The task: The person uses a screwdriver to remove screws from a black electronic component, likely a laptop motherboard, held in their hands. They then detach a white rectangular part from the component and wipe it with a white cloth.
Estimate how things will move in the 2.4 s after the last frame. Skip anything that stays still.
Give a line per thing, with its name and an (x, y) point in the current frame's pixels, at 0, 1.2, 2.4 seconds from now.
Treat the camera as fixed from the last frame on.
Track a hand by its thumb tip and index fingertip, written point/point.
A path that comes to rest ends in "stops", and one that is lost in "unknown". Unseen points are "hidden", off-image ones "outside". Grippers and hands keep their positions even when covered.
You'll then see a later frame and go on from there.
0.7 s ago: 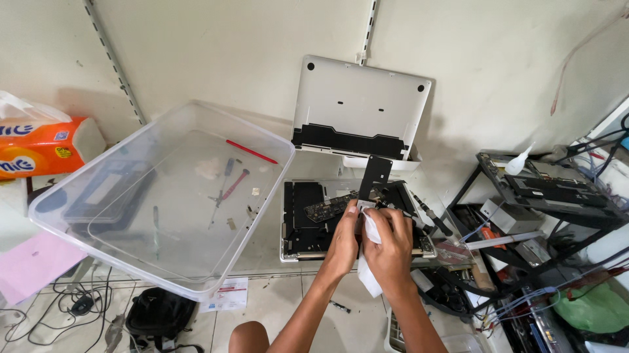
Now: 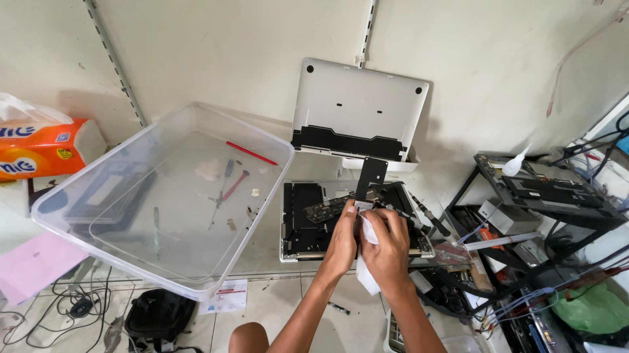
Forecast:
white cloth: (367, 251) (371, 253) (385, 251)
left hand: (353, 206)/(369, 212) (353, 205)/(368, 195) (360, 218)/(376, 209)
right hand: (362, 221)/(364, 212) (371, 221)/(366, 217) (396, 216)/(399, 208)

